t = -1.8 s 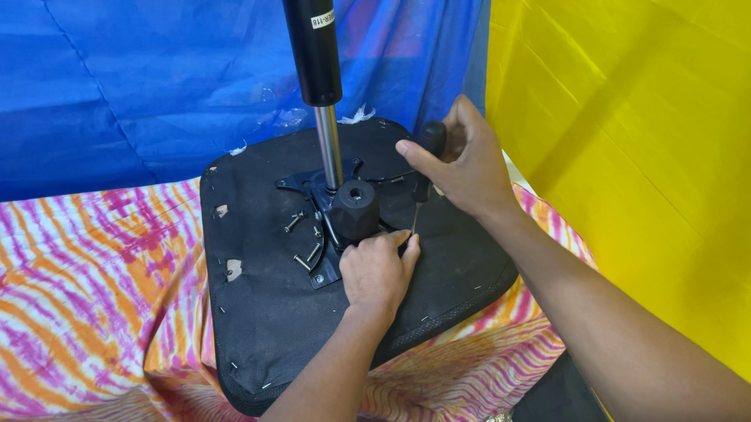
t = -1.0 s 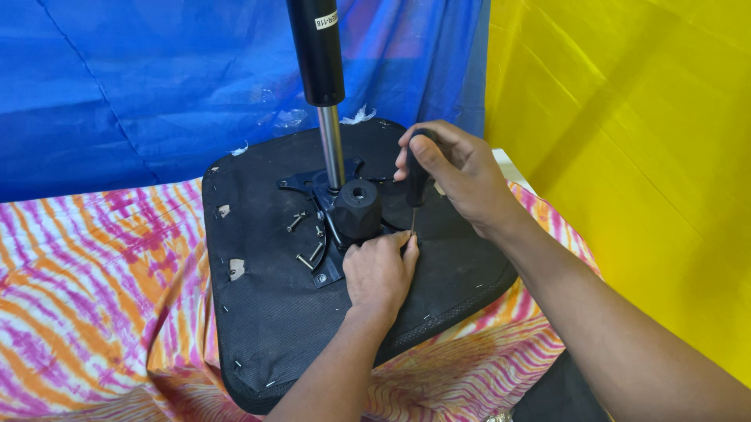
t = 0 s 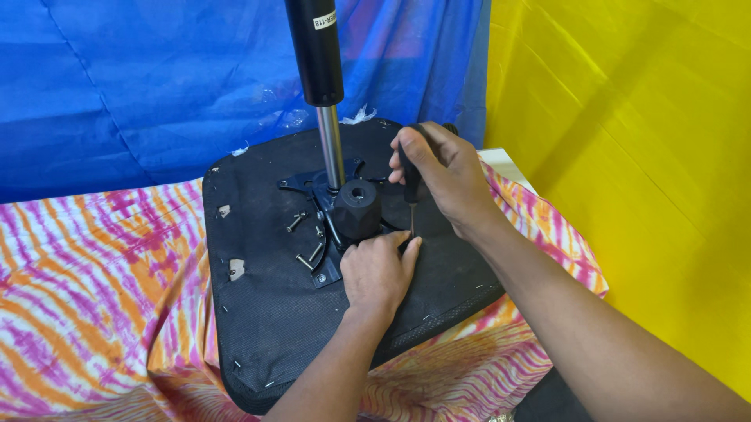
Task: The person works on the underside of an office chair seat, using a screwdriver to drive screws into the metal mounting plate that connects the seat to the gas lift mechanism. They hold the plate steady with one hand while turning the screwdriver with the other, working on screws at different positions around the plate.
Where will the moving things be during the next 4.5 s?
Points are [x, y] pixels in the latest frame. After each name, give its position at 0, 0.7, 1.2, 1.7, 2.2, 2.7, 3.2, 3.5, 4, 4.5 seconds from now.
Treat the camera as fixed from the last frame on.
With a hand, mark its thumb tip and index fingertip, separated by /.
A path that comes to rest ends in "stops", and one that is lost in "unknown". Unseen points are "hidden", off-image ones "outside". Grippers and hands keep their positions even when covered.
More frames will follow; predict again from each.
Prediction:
black-handled screwdriver: [412, 182] [427, 179] [430, 177] [424, 178] [422, 180] [419, 180] [415, 177] [426, 179] [421, 176] [420, 181]
right hand: [409, 137]/[398, 150] [455, 113]/[419, 149] [455, 115]/[426, 140] [437, 123]/[419, 139] [419, 126]/[413, 139] [405, 139]/[424, 143] [432, 122]/[399, 137] [414, 139]/[431, 143] [438, 118]/[405, 137] [412, 124]/[405, 138]

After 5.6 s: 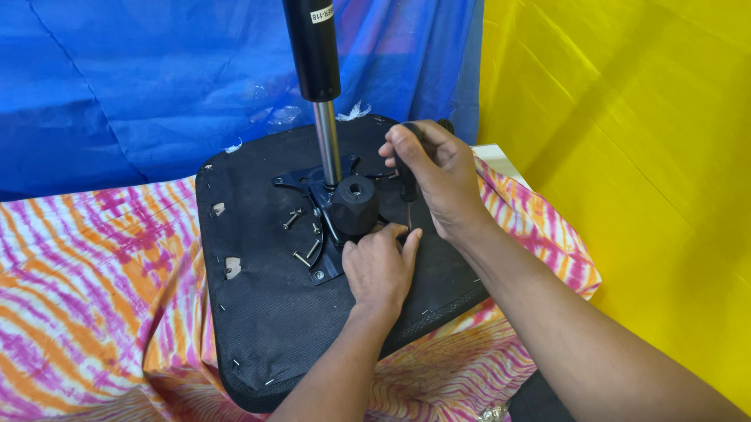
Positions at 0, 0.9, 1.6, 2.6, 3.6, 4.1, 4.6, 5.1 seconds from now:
black-handled screwdriver: [407, 178] [431, 178] [432, 176] [426, 177] [408, 173] [408, 176] [410, 194] [416, 173]
left hand: [419, 232]/[403, 234] [417, 237]/[406, 236] [414, 238]/[406, 236] [405, 241]/[400, 236] [413, 236]/[402, 233] stops
right hand: [398, 133]/[390, 136] [452, 86]/[432, 158] [456, 94]/[432, 145] [438, 101]/[430, 152] [396, 101]/[403, 136] [407, 95]/[392, 134] [411, 90]/[400, 137] [406, 97]/[413, 136]

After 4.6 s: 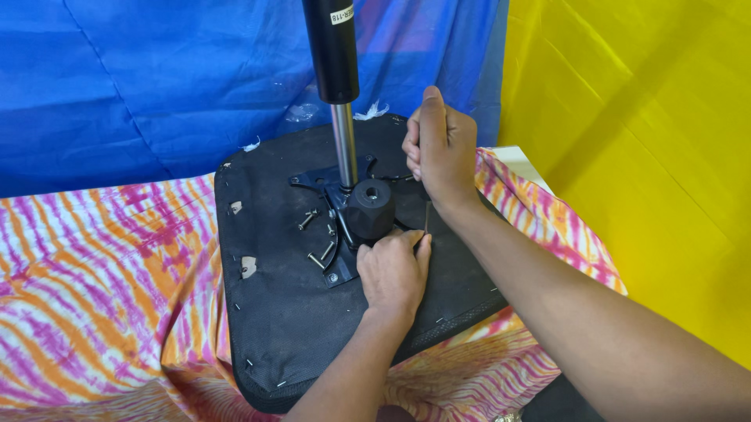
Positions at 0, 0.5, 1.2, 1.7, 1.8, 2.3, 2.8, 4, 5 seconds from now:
black-handled screwdriver: [427, 197] [433, 175] [430, 178] [434, 174] [438, 172] [433, 200] [426, 175] [431, 173] [434, 178]
right hand: [432, 91]/[418, 139] [426, 98]/[432, 138] [417, 106]/[428, 148] [423, 95]/[435, 135] [429, 89]/[439, 127] [436, 92]/[428, 129] [421, 123]/[409, 129] [450, 106]/[416, 132] [441, 101]/[424, 164]

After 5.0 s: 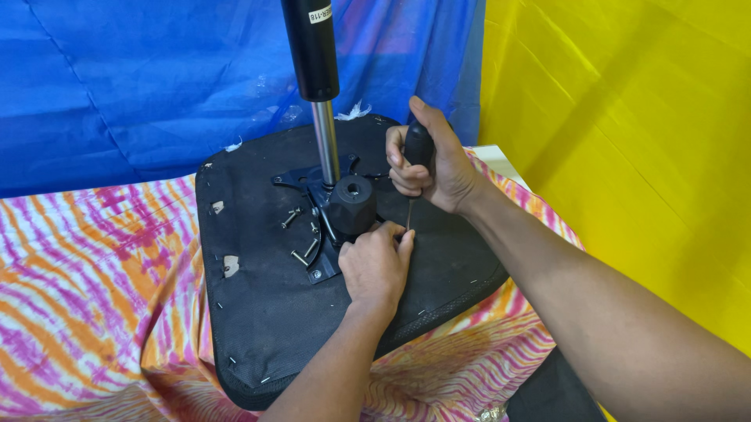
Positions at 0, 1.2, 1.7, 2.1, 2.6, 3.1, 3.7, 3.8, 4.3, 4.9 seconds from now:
black-handled screwdriver: [414, 173] [423, 172] [419, 170] [404, 170] [416, 196] [414, 172] [425, 173] [420, 174] [422, 172] [423, 182]
right hand: [418, 99]/[404, 160] [445, 96]/[412, 151] [412, 76]/[415, 125] [382, 85]/[390, 132] [434, 85]/[413, 128] [393, 87]/[417, 134] [418, 91]/[433, 138] [399, 96]/[439, 143] [424, 91]/[424, 138] [438, 80]/[432, 130]

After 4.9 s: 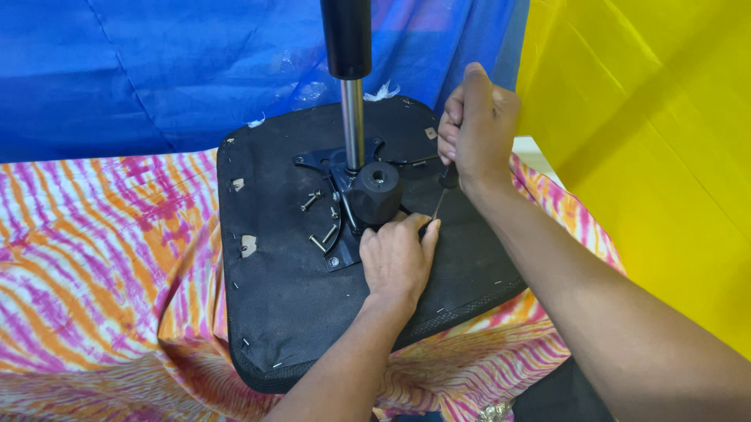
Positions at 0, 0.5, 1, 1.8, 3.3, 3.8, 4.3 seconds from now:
right hand: [477, 62]/[464, 118] [422, 78]/[455, 121] [462, 71]/[459, 114] [444, 76]/[447, 128] [417, 83]/[451, 146] [433, 78]/[439, 133] [431, 63]/[443, 117]

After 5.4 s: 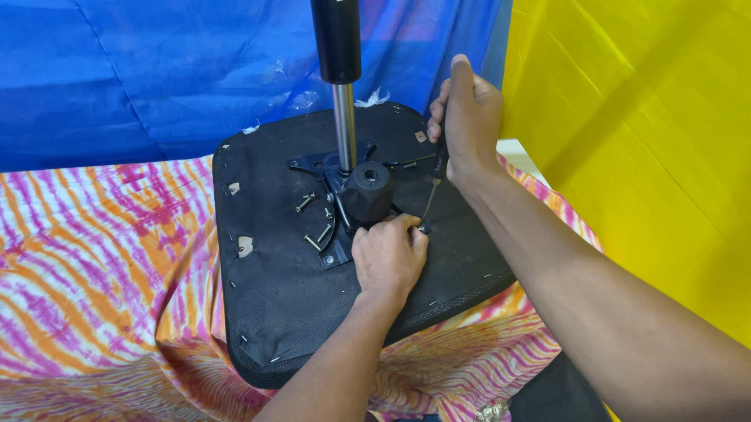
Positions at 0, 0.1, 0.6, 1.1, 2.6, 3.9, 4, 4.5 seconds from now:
black-handled screwdriver: [441, 162] [437, 161] [430, 160] [429, 178] [428, 161] [437, 165] [432, 164] [444, 165]
right hand: [460, 56]/[446, 98] [451, 54]/[443, 101] [432, 76]/[426, 113] [451, 74]/[440, 122] [416, 74]/[432, 115] [449, 78]/[438, 120] [436, 85]/[433, 131] [465, 79]/[456, 126]

